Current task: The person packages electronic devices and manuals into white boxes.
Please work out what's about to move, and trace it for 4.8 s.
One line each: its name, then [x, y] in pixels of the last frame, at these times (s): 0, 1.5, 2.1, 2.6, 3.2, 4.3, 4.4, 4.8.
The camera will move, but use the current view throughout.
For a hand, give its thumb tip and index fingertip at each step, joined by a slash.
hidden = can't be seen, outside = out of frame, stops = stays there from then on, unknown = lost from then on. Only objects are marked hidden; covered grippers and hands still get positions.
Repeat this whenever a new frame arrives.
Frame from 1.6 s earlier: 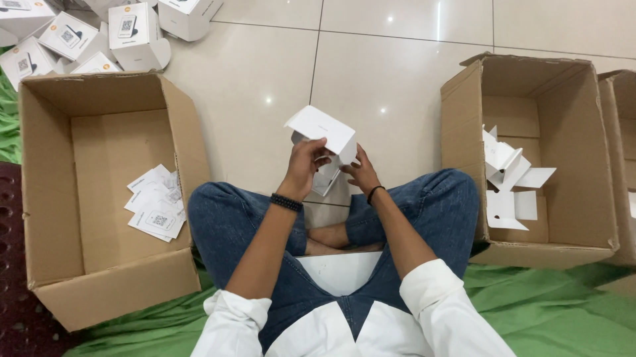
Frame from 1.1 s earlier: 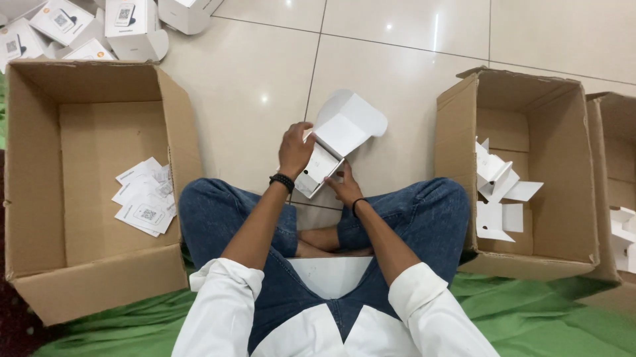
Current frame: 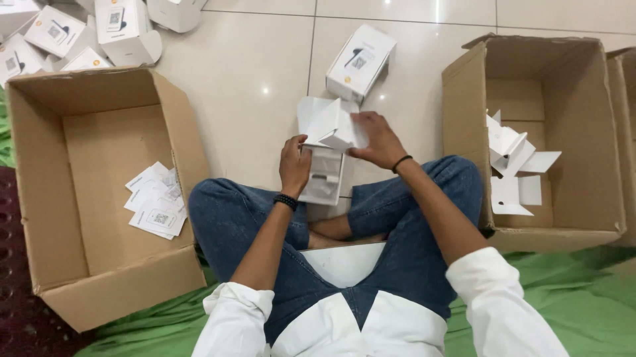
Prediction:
white product box: [323, 164] [325, 166] [336, 156] [388, 168] [388, 168] [327, 155] stops
white cardboard insert with hole: [334, 126] [517, 173] stops
folded white cardboard tray: [323, 177] [317, 191] [358, 140] outside outside hidden hidden hidden
white Jio manual leaflets: hidden hidden [333, 187] [333, 187] [333, 187] [329, 199] [330, 199] [329, 189]
left hand: [309, 150]/[306, 140] [297, 185]/[296, 173] [318, 142]/[315, 140] [585, 201]/[585, 187] [520, 163]/[522, 149] [318, 174]/[313, 162] [319, 174]/[313, 162] [312, 160]/[309, 158]
right hand: [352, 155]/[358, 117] [331, 206]/[324, 192] [362, 167]/[365, 152] outside [549, 151]/[544, 145] [329, 199]/[321, 175] [329, 196]/[323, 176] [335, 182]/[329, 161]

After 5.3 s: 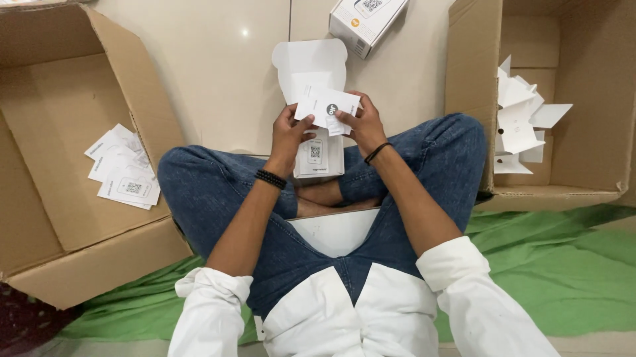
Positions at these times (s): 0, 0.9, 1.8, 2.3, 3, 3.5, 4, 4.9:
white Jio manual leaflets: [327, 108] [277, 106] [276, 105] [315, 109] [322, 123] [329, 127] [327, 123] [129, 186]
white QR code card: [315, 155] [320, 157] [329, 140] [354, 134] [343, 134] [343, 135] [319, 109] [119, 187]
left hand: [313, 116]/[306, 105] [267, 94]/[269, 91] [269, 95]/[269, 95] [300, 108]/[308, 101] [324, 118]/[328, 112] [318, 110]/[332, 115] [313, 110]/[317, 105] [91, 194]/[29, 201]
right hand: [338, 113]/[347, 94] [323, 157]/[313, 126] [337, 146]/[336, 116] [361, 138]/[364, 104] [348, 123]/[349, 104] [345, 121]/[351, 108] [366, 96]/[364, 88] [135, 164]/[112, 141]

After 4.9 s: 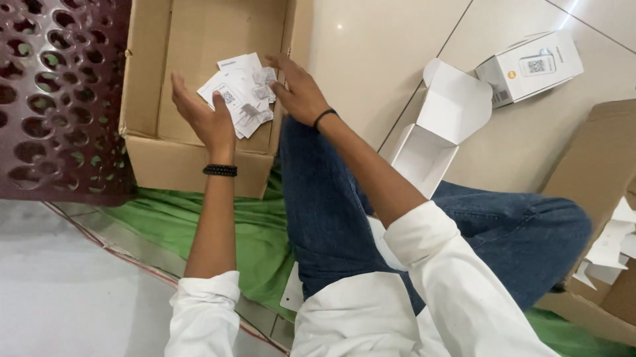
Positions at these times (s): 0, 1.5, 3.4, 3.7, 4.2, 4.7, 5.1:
white product box: [437, 134] [421, 153] hidden hidden hidden hidden hidden
white product box: [530, 69] [530, 69] [530, 69] [530, 69] [499, 99] [459, 132] [439, 124]
left hand: [219, 92]/[175, 71] [415, 121]/[420, 110] [356, 112]/[359, 63] [359, 107]/[360, 55] [396, 114]/[388, 102] [406, 107]/[387, 104] [415, 123]/[397, 115]
right hand: [273, 86]/[269, 56] [458, 138]/[463, 132] unknown

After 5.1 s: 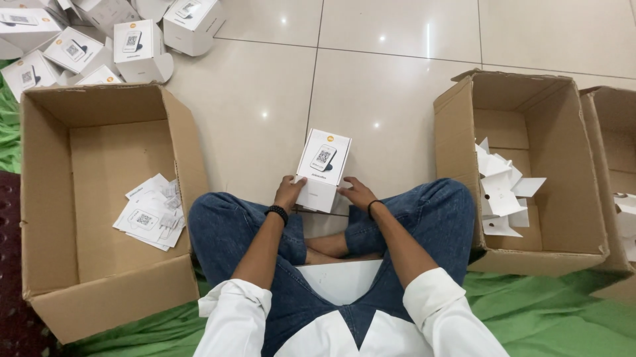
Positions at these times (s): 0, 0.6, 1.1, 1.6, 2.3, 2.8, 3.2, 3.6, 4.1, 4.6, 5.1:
white product box: [322, 171] [334, 148] [339, 153] [339, 157] [332, 168] [329, 155] [328, 165] [332, 161] [332, 161] [332, 161] [324, 167]
white cardboard insert with hole: hidden hidden hidden hidden [331, 181] [331, 181] [328, 185] [331, 164] [515, 146] [530, 148] [530, 148]
left hand: [305, 177]/[294, 177] [320, 170]/[303, 156] [309, 161]/[307, 161] [315, 162]/[314, 160] [291, 151]/[275, 148] [312, 160]/[305, 142] [313, 177]/[304, 176] [313, 167]/[308, 171] [435, 164]/[435, 159] [400, 156]/[399, 152] [307, 175]/[304, 173]
right hand: [338, 189]/[346, 178] [364, 159]/[360, 177] [363, 167]/[351, 160] [346, 181]/[343, 156] [332, 204]/[332, 202] [330, 211]/[326, 207] [337, 186]/[342, 177] [352, 173]/[358, 164] [538, 173]/[547, 172] [441, 160]/[445, 154] [333, 194]/[326, 184]

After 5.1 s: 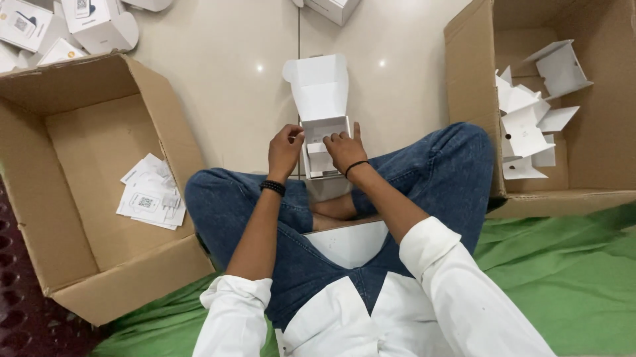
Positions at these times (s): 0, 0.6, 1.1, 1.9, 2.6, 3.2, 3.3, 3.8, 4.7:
folded white cardboard tray: [323, 151] [492, 83] outside hidden hidden hidden hidden hidden hidden
white Jio manual leaflets: hidden [332, 156] [332, 156] [332, 156] [333, 159] [331, 159] [327, 150] [331, 138] [320, 133]
left hand: [302, 132]/[300, 130] [414, 92]/[415, 86] [624, 163]/[622, 151] [309, 131]/[308, 125] [320, 155]/[320, 143] [311, 149]/[313, 142] [307, 139]/[307, 136] [326, 143]/[323, 142] [310, 132]/[313, 129]
right hand: [335, 149]/[326, 139] [505, 94]/[520, 80] outside [339, 148]/[333, 128] [336, 149]/[330, 138] [334, 154]/[326, 141] [339, 148]/[332, 136] [341, 146]/[346, 127] [339, 135]/[342, 120]

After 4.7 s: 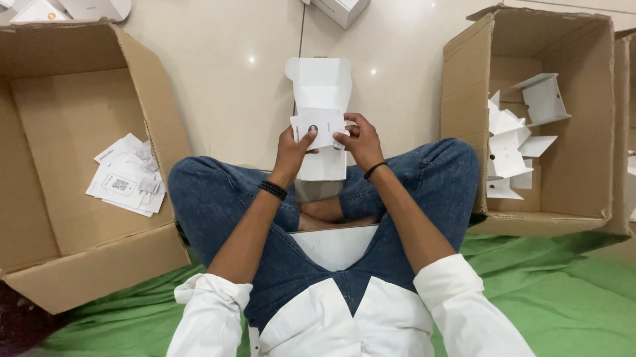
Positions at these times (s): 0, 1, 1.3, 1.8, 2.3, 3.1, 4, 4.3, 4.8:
white product box: [321, 109] [321, 109] [321, 109] [319, 124] [319, 107] [316, 146] [222, 31] hidden hidden
white product box: [340, 11] [340, 11] [340, 11] [340, 11] [340, 11] [340, 11] [340, 11] [340, 11] outside
white Jio manual leaflets: [318, 129] [102, 204] [125, 203] stops
left hand: [309, 126]/[312, 124] [86, 194]/[46, 187] [181, 118]/[153, 100] [304, 107]/[293, 97] [273, 99]/[289, 107] [300, 141]/[290, 127] [245, 143]/[226, 103] [250, 151]/[236, 112] [252, 141]/[235, 102]
right hand: [337, 133]/[342, 118] [149, 164]/[136, 151] [285, 111]/[285, 102] [343, 105]/[342, 104] [344, 108]/[344, 93] [327, 142]/[341, 118] [239, 25]/[250, 27] unknown

